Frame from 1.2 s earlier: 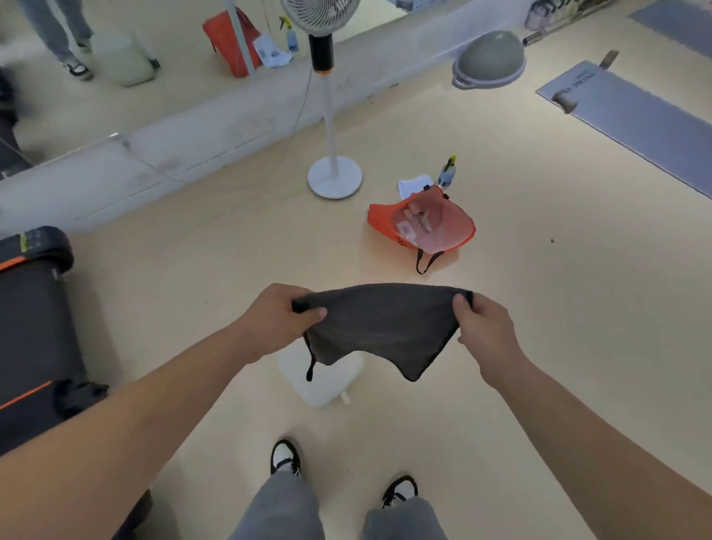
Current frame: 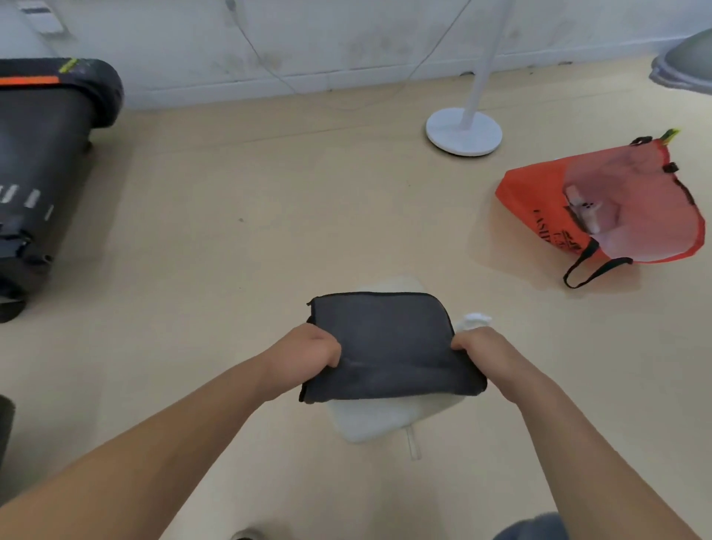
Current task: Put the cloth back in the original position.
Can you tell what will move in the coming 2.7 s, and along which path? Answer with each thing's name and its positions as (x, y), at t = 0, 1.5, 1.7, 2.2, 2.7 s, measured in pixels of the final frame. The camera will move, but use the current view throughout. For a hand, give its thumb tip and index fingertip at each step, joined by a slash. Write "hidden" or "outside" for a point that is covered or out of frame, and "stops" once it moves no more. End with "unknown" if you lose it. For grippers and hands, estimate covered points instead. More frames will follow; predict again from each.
dark gray cloth with green underside: (389, 346) (354, 353) (382, 357) (384, 357) (396, 352)
left hand: (327, 363)/(313, 350) (322, 302)/(307, 309) (378, 314)/(357, 307) (361, 360)/(360, 329) (364, 318)/(355, 309)
right hand: (458, 351)/(471, 350) (421, 319)/(423, 323) (428, 316)/(427, 326) (404, 348)/(418, 331) (419, 300)/(421, 295)

